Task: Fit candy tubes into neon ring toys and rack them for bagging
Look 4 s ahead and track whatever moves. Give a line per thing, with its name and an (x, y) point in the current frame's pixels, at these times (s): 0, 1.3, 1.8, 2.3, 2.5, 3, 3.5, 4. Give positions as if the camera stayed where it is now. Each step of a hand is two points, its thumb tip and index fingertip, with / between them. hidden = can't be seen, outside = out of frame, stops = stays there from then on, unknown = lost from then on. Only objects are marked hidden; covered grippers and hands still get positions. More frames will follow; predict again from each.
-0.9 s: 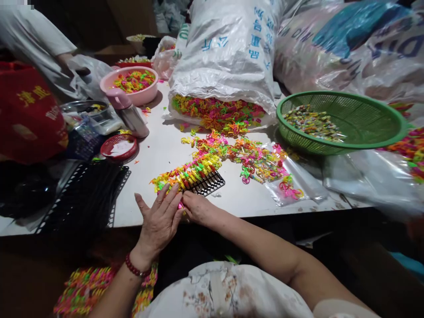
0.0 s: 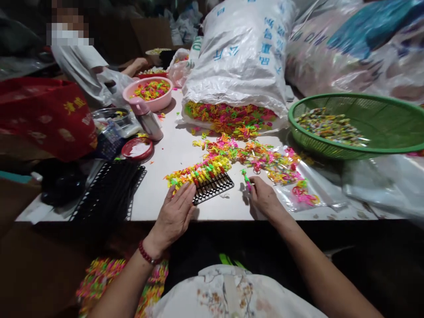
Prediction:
green and pink ring toy: (246, 179) (198, 200) hidden hidden hidden hidden hidden hidden
pink and red ring toy: hidden hidden hidden (256, 169) (246, 167) (209, 194) (202, 199) (201, 199)
left hand: (193, 206)/(198, 187) (194, 204)/(200, 187) (196, 202)/(202, 189) (196, 203)/(204, 190) (196, 203)/(204, 188) (192, 203)/(197, 182) (197, 203)/(205, 186) (200, 202)/(206, 186)
right hand: (250, 185)/(247, 183) (195, 202)/(193, 199) (203, 197)/(199, 193) (263, 168)/(263, 171) (249, 171)/(246, 172) (204, 196)/(204, 196) (198, 200)/(193, 197) (258, 173)/(255, 172)

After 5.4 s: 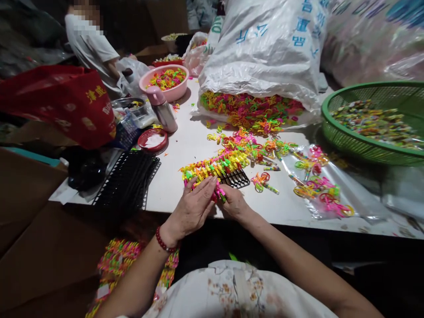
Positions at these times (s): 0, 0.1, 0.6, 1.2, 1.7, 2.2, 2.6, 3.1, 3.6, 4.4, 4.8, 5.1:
orange ring toy: (261, 182) (261, 182) (261, 182) (261, 180) (244, 186) (227, 189) (225, 190) (221, 192) hidden hidden hidden hidden
green and magenta ring toy: hidden hidden hidden hidden hidden hidden hidden hidden (270, 159) (249, 172) (232, 185) (230, 189)
left hand: (210, 202)/(219, 181) (211, 202)/(219, 181) (219, 202)/(227, 185) (219, 202)/(226, 186) (218, 202)/(226, 183) (215, 200)/(227, 181) (224, 197)/(231, 180) (223, 198)/(226, 178) (223, 199)/(233, 184) (223, 202)/(231, 179) (224, 201)/(231, 176) (225, 202)/(232, 180)
right hand: (216, 195)/(211, 192) (216, 194)/(211, 192) (224, 194)/(218, 189) (265, 189)/(262, 185) (229, 190)/(233, 187) (223, 192)/(219, 191) (221, 190)/(218, 192) (218, 191)/(216, 192) (275, 161)/(271, 161) (240, 182)/(240, 181) (224, 190)/(222, 188) (225, 192)/(222, 193)

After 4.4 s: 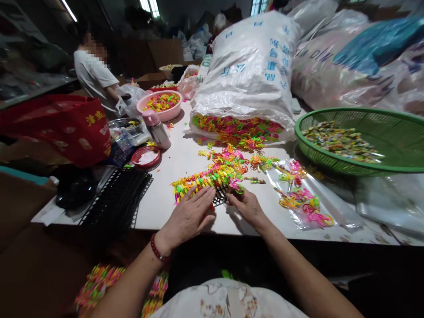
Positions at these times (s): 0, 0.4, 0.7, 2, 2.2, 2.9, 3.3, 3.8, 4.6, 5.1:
green and magenta ring toy: (235, 185) (221, 198) (219, 202) hidden hidden hidden hidden hidden hidden hidden
pink and yellow ring toy: hidden hidden hidden (246, 158) (242, 158) (243, 163) (220, 198) (218, 209) (214, 211) (214, 213)
left hand: (211, 215)/(218, 192) (211, 214)/(217, 189) (213, 215)/(219, 193) (215, 218)/(223, 200) (214, 220)/(222, 201) (212, 226)/(218, 204) (213, 229)/(217, 198) (217, 225)/(222, 198) (220, 220)/(223, 191) (216, 207)/(223, 198)
right hand: (227, 195)/(228, 194) (213, 203)/(211, 201) (215, 206)/(211, 206) (242, 161)/(243, 161) (241, 162)/(243, 159) (245, 168)/(244, 170) (216, 206)/(215, 207) (217, 207)/(210, 203) (215, 206)/(210, 202) (213, 208)/(207, 203)

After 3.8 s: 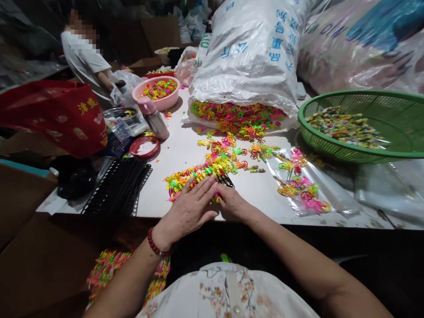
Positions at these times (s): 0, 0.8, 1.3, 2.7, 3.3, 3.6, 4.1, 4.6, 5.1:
black plastic rack of neon toys: (199, 180) (200, 180) (199, 180) (195, 181) (190, 181) (193, 179) stops
pink and yellow ring toy: (216, 198) (212, 200) (212, 201) (208, 197) (211, 197) (206, 202) hidden hidden hidden
yellow ring toy: (287, 190) (287, 190) (287, 190) (287, 190) (287, 190) (287, 190) (286, 188) (252, 191) (241, 189)
left hand: (215, 212)/(220, 186) (218, 207)/(221, 180) (214, 196)/(221, 186) (204, 198)/(212, 183) (204, 199)/(211, 183) (206, 202)/(213, 184) (207, 202)/(217, 184) (211, 204)/(220, 189) (212, 204)/(220, 183)
right hand: (216, 195)/(209, 192) (214, 195)/(209, 191) (211, 196)/(205, 192) (208, 197)/(205, 197) (206, 198)/(206, 199) (206, 202)/(202, 196) (285, 186)/(283, 186) (268, 177)/(264, 173) (249, 189)/(243, 187)

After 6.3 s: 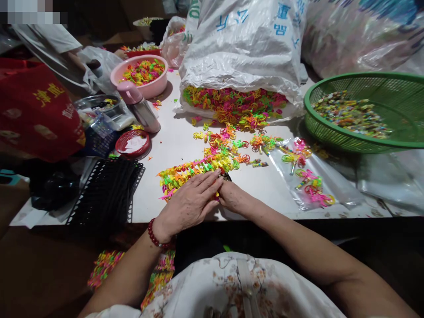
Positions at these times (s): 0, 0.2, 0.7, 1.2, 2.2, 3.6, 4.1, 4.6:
yellow-orange ring toy with pink wheel: hidden hidden hidden (252, 177) (251, 175) (221, 189) (217, 196) hidden
right hand: (216, 195)/(206, 188) (214, 195)/(205, 184) (214, 194)/(210, 192) (247, 190)/(252, 196) (216, 186)/(213, 187) (216, 192)/(212, 190) (213, 193)/(210, 188) (285, 184)/(285, 183)

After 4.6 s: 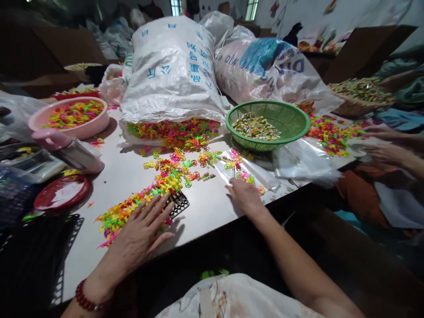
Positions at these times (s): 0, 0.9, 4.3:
black plastic rack of neon toys: (144, 210) (138, 214) (136, 216)
green and yellow ring toy: (244, 178) (214, 183) hidden
left hand: (170, 233)/(173, 206) (165, 234)/(161, 202) (169, 227)/(174, 204)
right hand: (225, 188)/(227, 187) (215, 188)/(212, 182) (229, 174)/(227, 173)

